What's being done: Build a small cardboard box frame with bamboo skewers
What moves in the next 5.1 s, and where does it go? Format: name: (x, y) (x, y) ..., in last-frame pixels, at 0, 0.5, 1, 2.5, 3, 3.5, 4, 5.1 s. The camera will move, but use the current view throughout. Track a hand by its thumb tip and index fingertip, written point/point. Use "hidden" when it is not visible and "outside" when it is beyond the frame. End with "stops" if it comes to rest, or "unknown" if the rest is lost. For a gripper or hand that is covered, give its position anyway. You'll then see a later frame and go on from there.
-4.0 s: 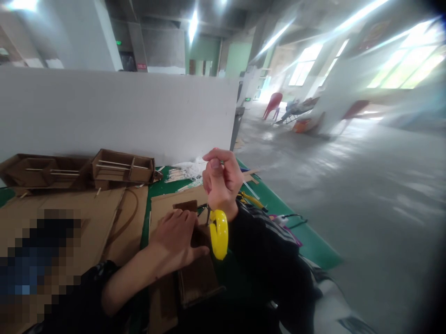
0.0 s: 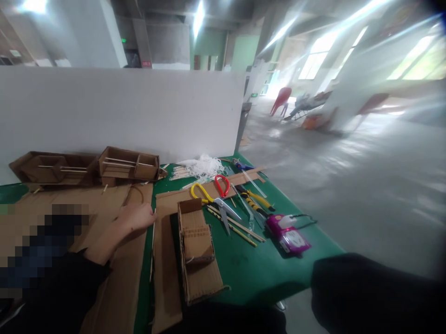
small cardboard box: (197, 246) (197, 246) (197, 246) (213, 230) (201, 242) (199, 239) (206, 233) (196, 231)
bamboo skewer: (152, 250) (149, 240) (144, 227) (246, 203) (231, 211) (238, 228) (256, 217) (253, 218)
left hand: (155, 215)/(149, 220) (154, 214)/(149, 218) (154, 199)/(145, 208) (194, 233)/(220, 237) (192, 253)/(210, 242) (195, 249)/(203, 236) (190, 246)/(204, 215) (182, 218)/(189, 196)

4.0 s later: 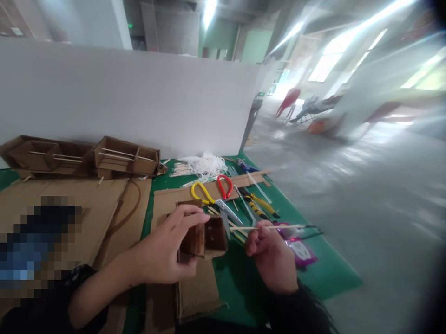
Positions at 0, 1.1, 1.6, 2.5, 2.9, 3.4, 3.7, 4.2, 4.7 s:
small cardboard box: (206, 238) (196, 235) (203, 251) (206, 255) stops
bamboo skewer: (263, 227) (260, 227) (257, 235) (246, 253) (247, 258) stops
left hand: (189, 255)/(207, 223) (182, 227)/(191, 200) (201, 273)/(210, 246) (199, 259)/(203, 260) (196, 265)/(202, 262) (197, 272)/(208, 245) (198, 270)/(205, 250) (202, 259)/(204, 260) (202, 258)/(204, 260)
right hand: (260, 226)/(256, 226) (254, 225)/(250, 230) (250, 236)/(245, 237) (238, 252)/(233, 254) (239, 257)/(235, 259) stops

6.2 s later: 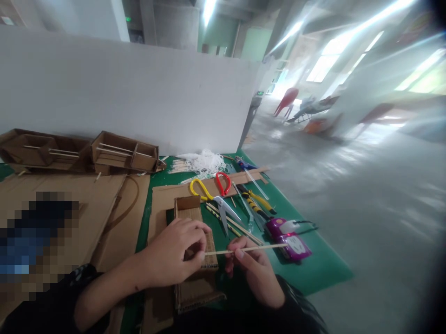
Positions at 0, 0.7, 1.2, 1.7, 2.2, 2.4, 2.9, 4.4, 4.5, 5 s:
small cardboard box: (207, 250) (206, 251) (205, 252) (203, 252) (203, 252) (203, 252) (202, 259) (208, 255) stops
bamboo skewer: (245, 250) (245, 251) (216, 291) (216, 289) (216, 290) (236, 284) (237, 239) (203, 213) stops
left hand: (200, 252)/(203, 254) (199, 252)/(202, 256) (202, 249)/(203, 250) (195, 245)/(206, 231) (195, 245)/(206, 227) (196, 245)/(206, 229) (199, 248)/(203, 250) (202, 234)/(205, 243) stops
right hand: (236, 249)/(232, 252) (236, 252)/(232, 252) (220, 300)/(209, 294) (222, 303)/(211, 298) (222, 300)/(210, 302) (237, 283)/(226, 278) (234, 236)/(230, 239) (199, 210)/(195, 207) stops

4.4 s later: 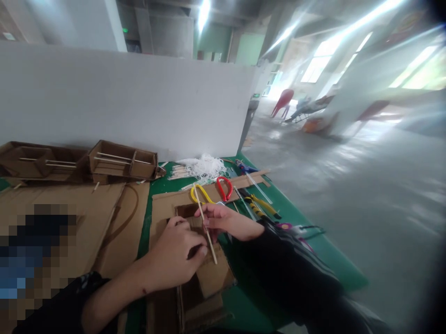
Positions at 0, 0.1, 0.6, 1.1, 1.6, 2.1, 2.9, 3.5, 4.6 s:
left hand: (205, 246)/(208, 255) (205, 247)/(208, 256) (206, 247)/(207, 259) (205, 246)/(206, 255) (203, 252)/(219, 244) (206, 251)/(223, 244) (217, 258)/(222, 240) (218, 261)/(221, 242) (218, 263)/(222, 243)
right hand: (201, 221)/(197, 216) (201, 221)/(197, 218) (200, 224)/(197, 220) (202, 225)/(199, 221) (202, 225)/(198, 220) (202, 227)/(197, 222) (203, 226)/(200, 221) (204, 224)/(203, 220) (204, 226)/(205, 221)

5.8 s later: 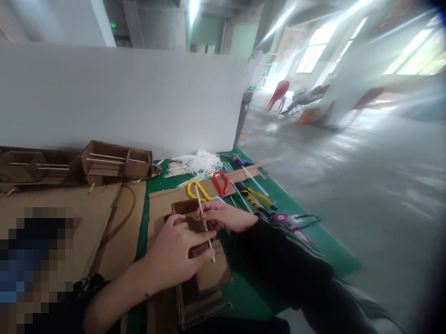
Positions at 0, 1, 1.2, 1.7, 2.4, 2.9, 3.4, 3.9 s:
yellow patterned pen: hidden (233, 230) (240, 244) (250, 251) (277, 269) (263, 244) stops
right hand: (200, 216)/(199, 215) (245, 244)/(238, 233) (262, 266)/(236, 235) unknown

